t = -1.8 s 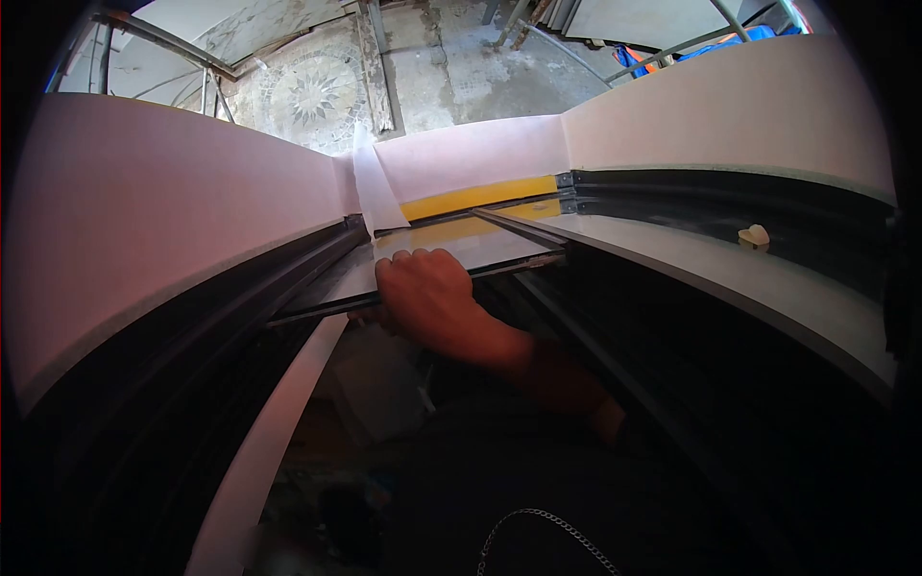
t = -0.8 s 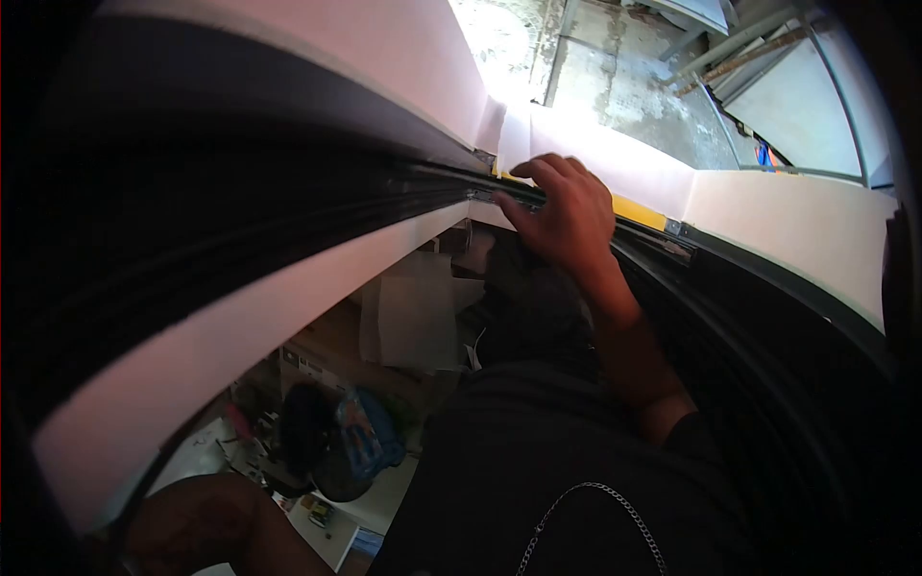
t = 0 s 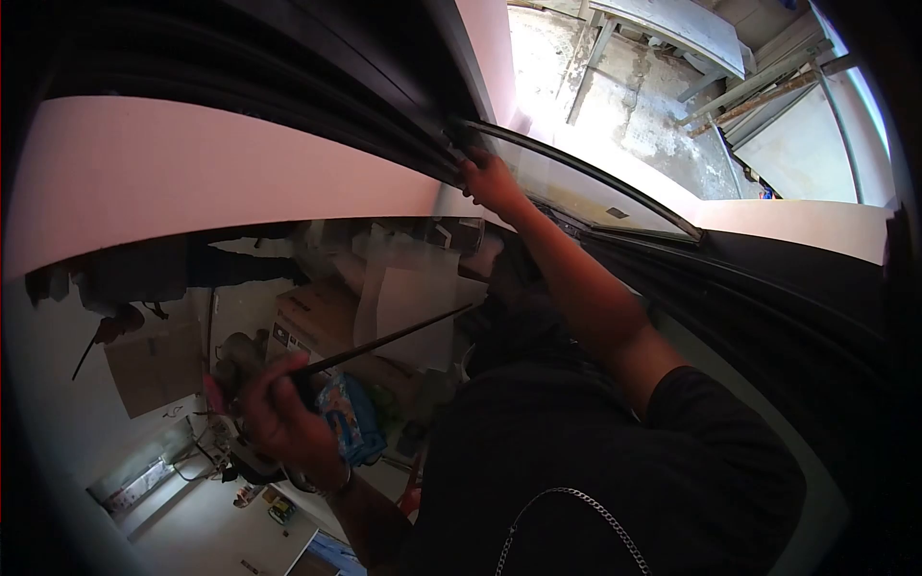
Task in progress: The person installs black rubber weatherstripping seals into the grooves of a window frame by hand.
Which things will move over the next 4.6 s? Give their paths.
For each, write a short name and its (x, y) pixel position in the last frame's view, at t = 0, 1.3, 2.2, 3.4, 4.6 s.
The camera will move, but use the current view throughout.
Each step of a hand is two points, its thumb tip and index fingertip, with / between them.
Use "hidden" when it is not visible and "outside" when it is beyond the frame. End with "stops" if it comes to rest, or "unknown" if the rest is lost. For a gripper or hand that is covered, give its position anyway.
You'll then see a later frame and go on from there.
long black rubber strip: (367, 347) (383, 308) (391, 309) (279, 382) (256, 439)
left hand: (273, 379)/(275, 363) (334, 345)/(332, 337) (343, 344)/(344, 334) (251, 379)/(237, 368) (227, 453)/(223, 442)
right hand: (462, 161)/(463, 151) (563, 264)/(567, 269) (561, 262)/(567, 263) (379, 331)/(373, 322) (483, 297)/(486, 291)

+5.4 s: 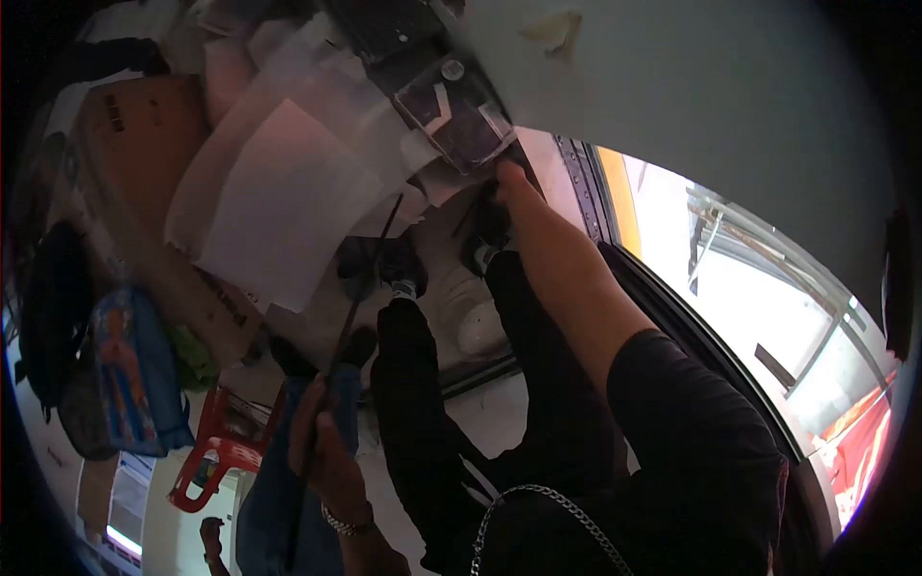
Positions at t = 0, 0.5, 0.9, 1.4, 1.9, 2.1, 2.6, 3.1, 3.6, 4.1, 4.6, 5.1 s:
long black rubber strip: (337, 360) (305, 445) (458, 333) (537, 190) (535, 182) (531, 182) (546, 205) (561, 184) stops
black rubber strip: hidden hidden hidden hidden hidden hidden hidden (618, 208) (641, 150) (524, 216) (521, 191) (537, 177)
left hand: (323, 413)/(322, 387) (297, 406)/(305, 383) (473, 299)/(467, 288) (538, 179)/(520, 170) (542, 177)/(516, 173) (538, 179)/(513, 174) (533, 208)/(511, 179) (634, 304)/(629, 294) (657, 220)/(654, 208) (579, 198)/(574, 192) (579, 163)/(579, 164) (594, 160)/(592, 161)
right hand: (496, 157)/(496, 167) (530, 206)/(523, 209) (574, 288)/(562, 286) (482, 265)/(481, 255) (474, 246)/(471, 238) (471, 248)/(469, 239) (531, 279)/(530, 268) (684, 383)/(710, 370) (706, 383)/(717, 411) (696, 368)/(704, 381) (692, 367)/(702, 383) (693, 362)/(702, 380)

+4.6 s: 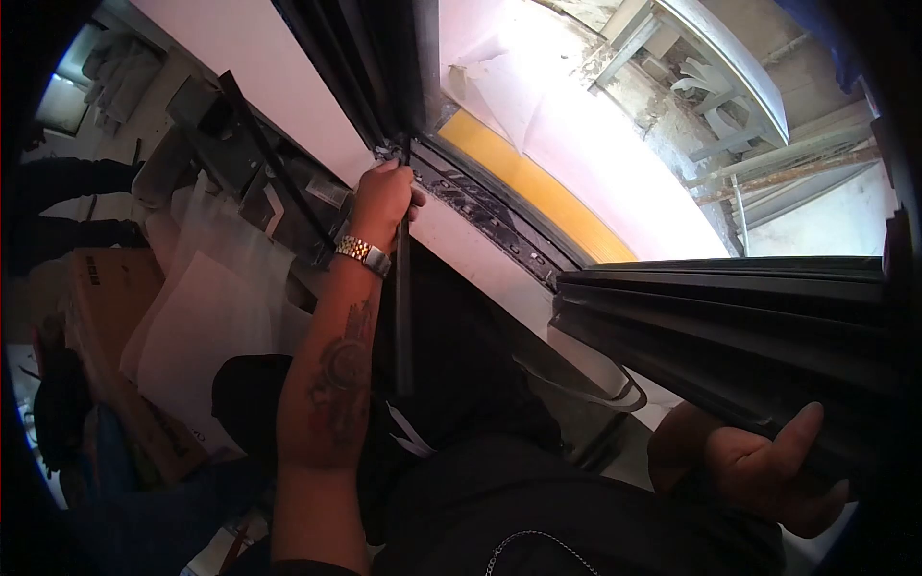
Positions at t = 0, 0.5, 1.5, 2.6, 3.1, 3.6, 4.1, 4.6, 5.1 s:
black rubber strip: (405, 259) (409, 231) (461, 288) (441, 241) stops
left hand: (408, 173)/(418, 177) (424, 158)/(421, 160) (459, 185)/(457, 198) (559, 246)/(538, 232) (553, 244)/(539, 239) (514, 232)/(508, 232) (486, 227)/(483, 216) (502, 234)/(511, 225) (509, 223)/(511, 222)
right hand: (783, 375)/(824, 398) (777, 361)/(821, 389) (770, 362)/(817, 396) (777, 376)/(817, 400) (778, 382)/(817, 400) (777, 389)/(815, 401) (766, 390)/(805, 395) (770, 410)/(808, 408) (769, 424)/(808, 415)

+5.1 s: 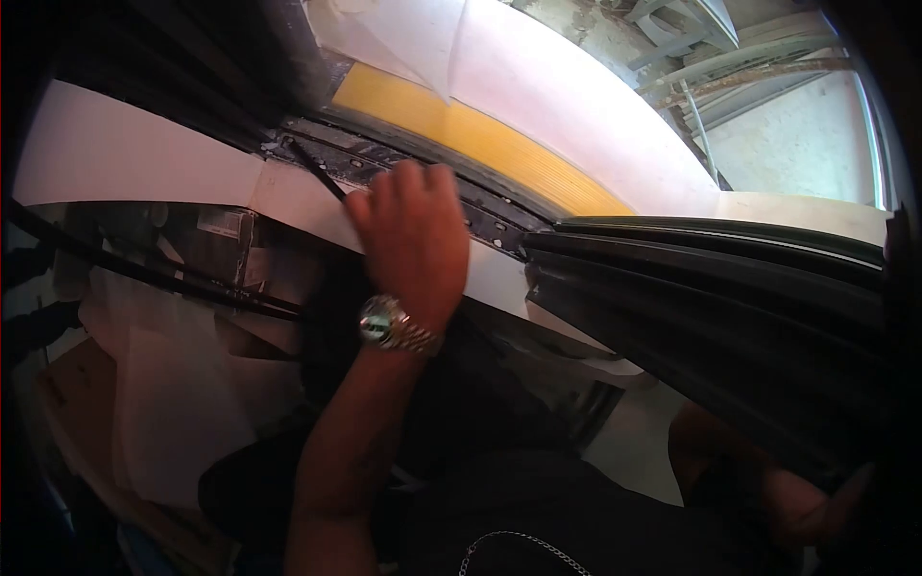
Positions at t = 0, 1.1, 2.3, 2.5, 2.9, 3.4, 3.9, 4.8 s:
black rubber strip: (346, 199) (346, 199) (348, 246) (360, 244) (370, 238) (370, 238) (346, 252) (223, 252)
left hand: (451, 197)/(452, 194) (442, 247)/(445, 242) (328, 244)/(319, 239) (341, 249)/(353, 230) (351, 241)/(360, 220) (343, 222)/(350, 209) (346, 247)/(359, 247) unknown

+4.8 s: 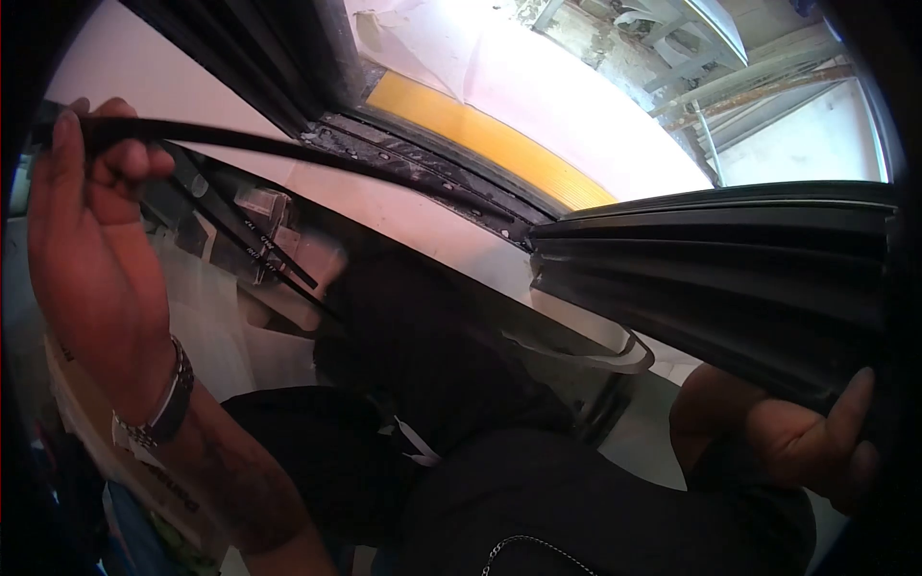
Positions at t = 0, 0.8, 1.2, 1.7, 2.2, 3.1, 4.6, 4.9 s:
black rubber strip: (295, 151) (428, 121) (439, 131) (444, 142) (434, 139) (419, 135) (451, 155) (454, 156)
left hand: (85, 122)/(116, 99) (311, 75)/(325, 74) (322, 78)/(334, 80) (324, 87)/(335, 92) (323, 91)/(332, 98) (360, 91)/(367, 108) (345, 118)/(366, 112) (366, 114)/(379, 114)
right hand: (821, 401)/(857, 384) (818, 339)/(857, 336) (810, 372)/(848, 365) (808, 366)/(845, 364) (806, 371)/(841, 367) (806, 378)/(845, 353) (827, 335)/(851, 332) (819, 348)/(842, 348)

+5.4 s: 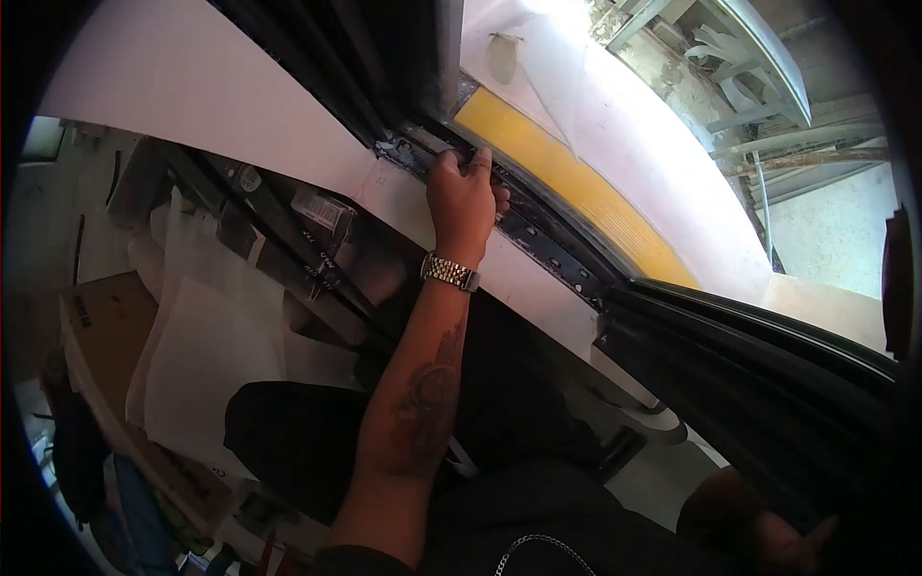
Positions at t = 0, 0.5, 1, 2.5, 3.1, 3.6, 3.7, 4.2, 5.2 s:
black rubber strip: (526, 194) (525, 193) (527, 196) (625, 327) stops
black rubber strip with white lettering: (295, 230) (295, 230) (295, 230) (388, 95) (204, 247) hidden hidden hidden hidden
left hand: (485, 151)/(481, 165) (483, 150)/(484, 168) (481, 157)/(483, 169) (479, 164)/(490, 168) (116, 351)/(126, 342) unknown

